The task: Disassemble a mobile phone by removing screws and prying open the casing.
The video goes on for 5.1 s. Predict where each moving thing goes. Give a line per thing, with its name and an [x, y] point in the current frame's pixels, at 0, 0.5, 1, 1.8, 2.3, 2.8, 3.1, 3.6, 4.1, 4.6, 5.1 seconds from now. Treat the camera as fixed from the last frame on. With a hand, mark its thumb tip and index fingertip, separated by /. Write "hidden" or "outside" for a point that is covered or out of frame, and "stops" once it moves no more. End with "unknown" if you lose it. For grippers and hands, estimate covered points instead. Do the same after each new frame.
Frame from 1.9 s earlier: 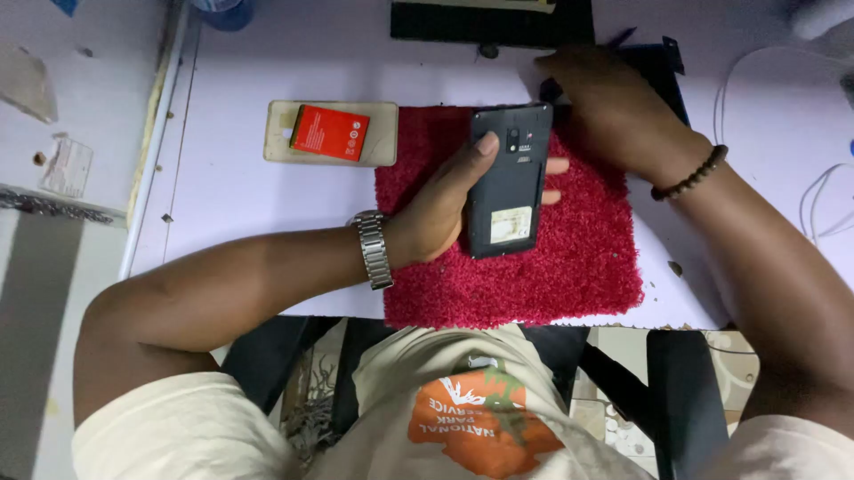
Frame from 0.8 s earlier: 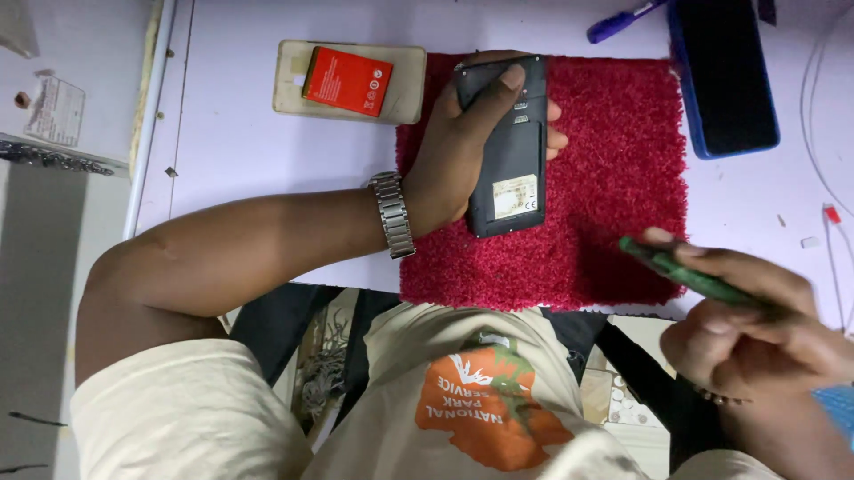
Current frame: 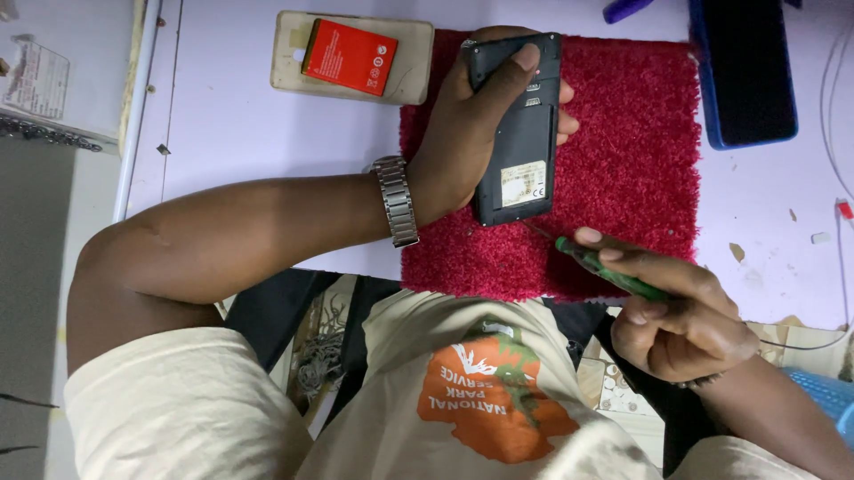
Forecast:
black phone body: [515, 129] [516, 129] [516, 128] [524, 158] [521, 138] [537, 133] stops
green screwdriver: [607, 271] [605, 257] [603, 248] outside [543, 99] [630, 268] [614, 264] [611, 261] [612, 263] [610, 262] [609, 270]
beige back cover with red battery: [351, 57] [351, 57] [351, 57] [387, 44] [623, 134] [633, 136] stops
left hand: [529, 57]/[544, 61] [533, 61]/[536, 39] [529, 59]/[530, 41] [553, 100]/[570, 96] [542, 65]/[563, 75] [559, 87]/[577, 73] [558, 84]/[581, 76] [552, 87]/[576, 79] [552, 83]/[574, 78] [552, 84]/[569, 73] [551, 83]/[567, 73]
right hand: [649, 319]/[683, 329] [592, 294]/[640, 249] [614, 267]/[622, 244] [441, 10]/[453, 10] [701, 192]/[689, 174] [665, 284]/[709, 314] [645, 286]/[692, 313] [642, 277]/[693, 308] [647, 283]/[701, 313] [645, 280]/[702, 313] [598, 322]/[646, 274]

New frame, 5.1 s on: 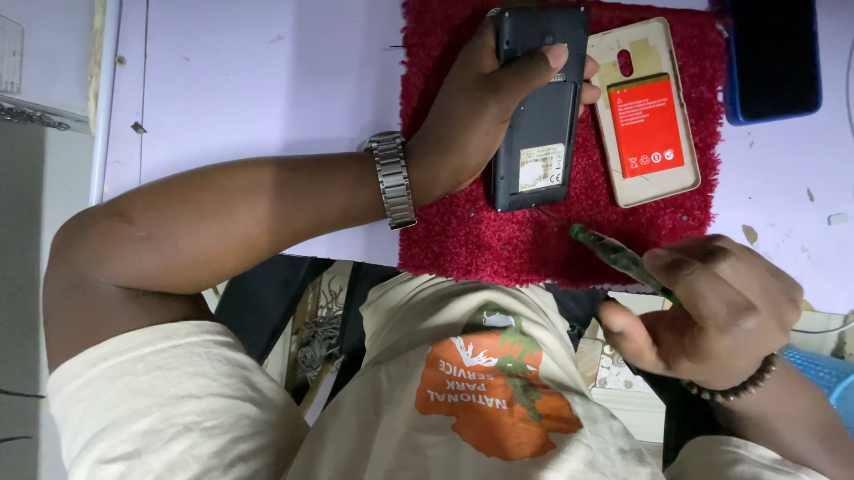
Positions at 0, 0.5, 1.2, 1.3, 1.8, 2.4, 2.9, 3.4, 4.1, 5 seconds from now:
black phone body: [539, 111] [541, 113] [543, 111] [543, 111] [543, 111] [544, 111] [575, 191] [576, 203] [543, 85] [541, 90]
green screwdriver: [618, 256] [625, 251] [639, 247] [642, 249] [642, 247] [676, 253] [811, 199] [805, 237] [616, 245] [591, 247]
left hand: [562, 53]/[578, 43] [565, 53]/[583, 49] [569, 54]/[583, 44] [570, 53]/[584, 48] [571, 53]/[578, 42] [573, 55]/[588, 53] [638, 163]/[672, 127] [638, 185]/[674, 170] [572, 33]/[602, 33] [569, 30]/[592, 28]
right hand: [605, 310]/[656, 260] [638, 279]/[664, 256] [633, 253]/[685, 246] [635, 256]/[692, 246] [631, 250]/[686, 242] [677, 259]/[764, 265] [800, 192]/outside [785, 227]/[847, 226] [619, 267]/[663, 281] [612, 276]/[629, 278]

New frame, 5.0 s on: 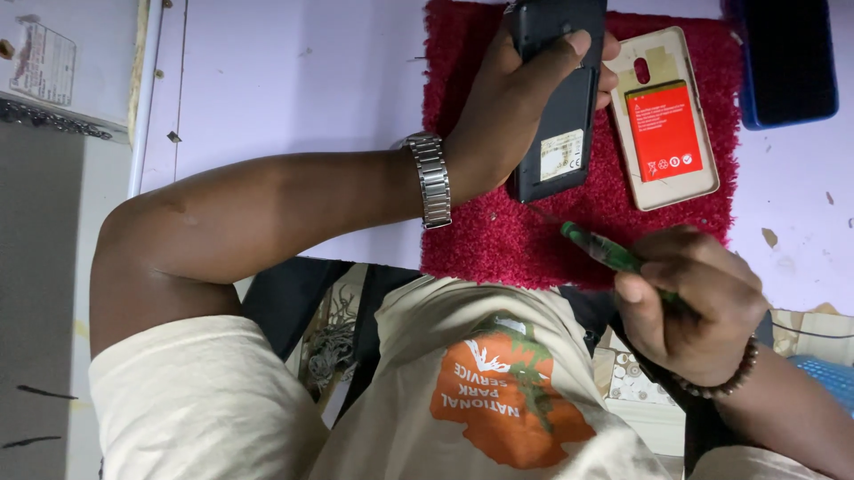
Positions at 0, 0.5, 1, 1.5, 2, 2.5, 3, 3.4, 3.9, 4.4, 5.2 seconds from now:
black phone body: [556, 101] [555, 100] [556, 102] [558, 102] [559, 101] [559, 103] [560, 103] [560, 103] [561, 102] [657, 147] [628, 88]
green screwdriver: [607, 252] [609, 248] [609, 246] [611, 251] [588, 258] [593, 255] [595, 254] [596, 254] [595, 253] [618, 264] [670, 202]
left hand: [584, 44]/[605, 42] [582, 43]/[586, 33] [584, 42]/[595, 37] [585, 45]/[589, 33] [586, 46]/[606, 45] [587, 45]/[595, 33] [587, 46]/[601, 32] [587, 45]/[599, 31] [587, 47]/[606, 43] [653, 175]/[723, 110] [649, 69]/[695, 15]
right hand: [629, 280]/[645, 283] [628, 291]/[649, 256] [643, 280]/[650, 233] [645, 283]/[661, 230] [593, 293]/[616, 267] [604, 289]/[629, 264] [608, 285]/[633, 266] [608, 289]/[633, 267] [605, 283]/[631, 261] [630, 278]/[650, 262] [683, 202]/[719, 187]

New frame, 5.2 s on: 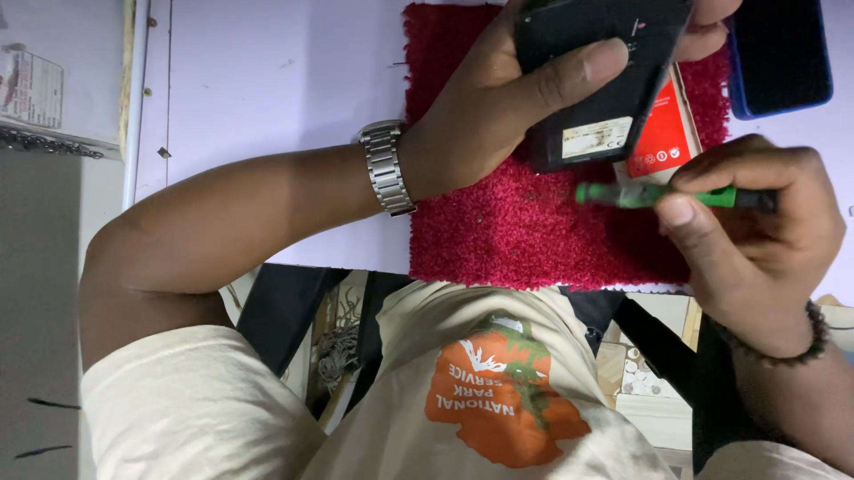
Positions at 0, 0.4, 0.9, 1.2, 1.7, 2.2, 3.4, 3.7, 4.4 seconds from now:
black phone body: [596, 83] [602, 87] [559, 100] [555, 100] [567, 115] [560, 110] [561, 141] [559, 141] [551, 138]
green screwdriver: [654, 196] [656, 231] hidden hidden hidden hidden [690, 238] [677, 233] [642, 230]
left hand: [614, 63]/[660, 5] [613, 83]/[657, 23] [564, 41]/outside [565, 55]/[569, 4] [581, 87]/[583, 23] [580, 52]/[607, 30] [554, 28]/[627, 56] [554, 30]/[622, 60] [550, 36]/[612, 57]
right hand: [667, 195]/[704, 179] [721, 233]/[729, 212] [542, 214]/[574, 200] [556, 210]/[564, 211] [582, 223]/[566, 243] [689, 180]/[705, 155] [748, 259]/[727, 266] [714, 266]/[749, 272] [655, 246]/[670, 246]

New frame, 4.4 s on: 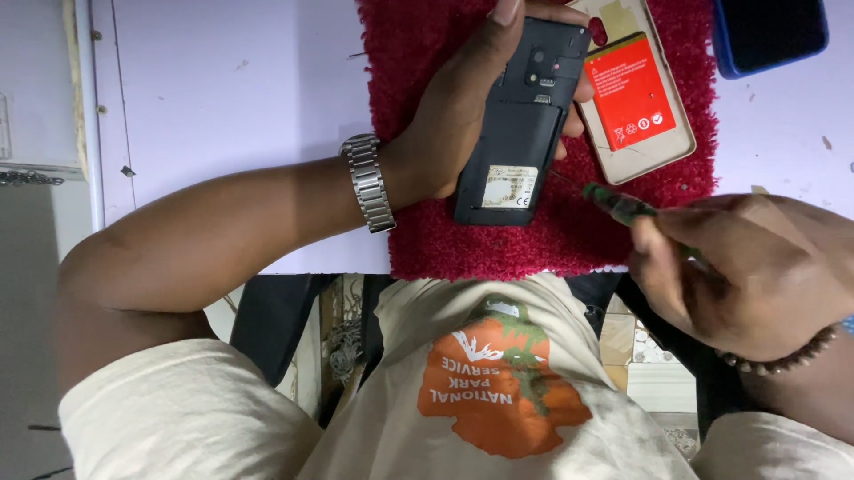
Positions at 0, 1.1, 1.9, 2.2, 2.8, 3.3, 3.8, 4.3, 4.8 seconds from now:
black phone body: [520, 123] [526, 124] [525, 126] [524, 126] [529, 138] stops
green screwdriver: [630, 211] [633, 208] [636, 202] [626, 206] [620, 194] [642, 200] [640, 193] [641, 193] [624, 199]
left hand: [503, 13]/[581, 27] [518, 15]/[584, 31] [517, 6]/[586, 37] [518, 3]/[589, 33] [529, 14]/[584, 38] stops
right hand: [643, 227]/[661, 225] [679, 235]/[664, 203] [651, 219]/[669, 175] [635, 233]/[655, 195] [642, 209]/[643, 210] [618, 230]/[660, 193] [657, 201]/[663, 195] [657, 206]/[645, 187] [638, 212]/[649, 203]

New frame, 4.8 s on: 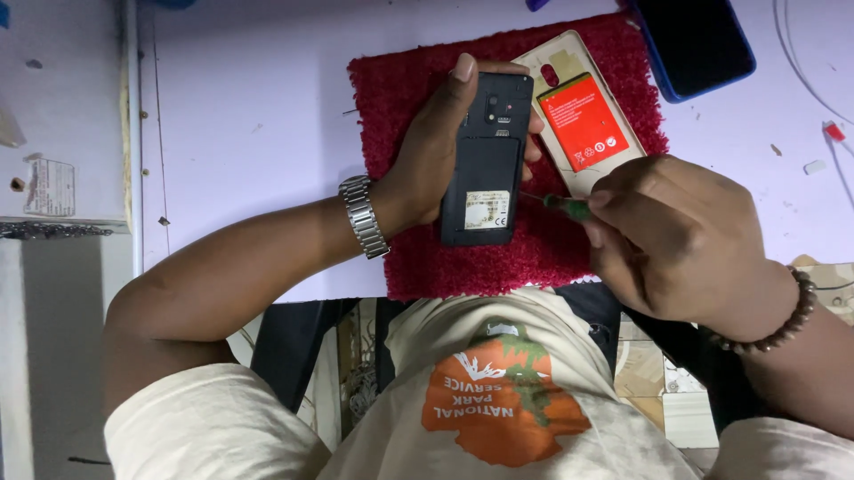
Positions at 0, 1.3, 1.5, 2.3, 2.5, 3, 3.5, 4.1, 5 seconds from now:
green screwdriver: [576, 208] [616, 183] [612, 181] [608, 178] [612, 179] [614, 176] [615, 173] [610, 173] [576, 216]
left hand: [465, 66]/[527, 79] [468, 66]/[533, 83] [468, 65]/[536, 82] [458, 67]/[540, 75] [460, 66]/[542, 76] [458, 67]/[542, 74] [465, 66]/[542, 73] [463, 69]/[540, 55] [462, 78]/[540, 54]
right hand: [589, 219]/[599, 210] [635, 192]/[645, 196] [631, 188]/[644, 193] [599, 213]/[646, 179] [640, 208]/[636, 178] [645, 204]/[640, 170] [634, 202]/[639, 172] [597, 211]/[642, 181] [607, 244]/[623, 243]

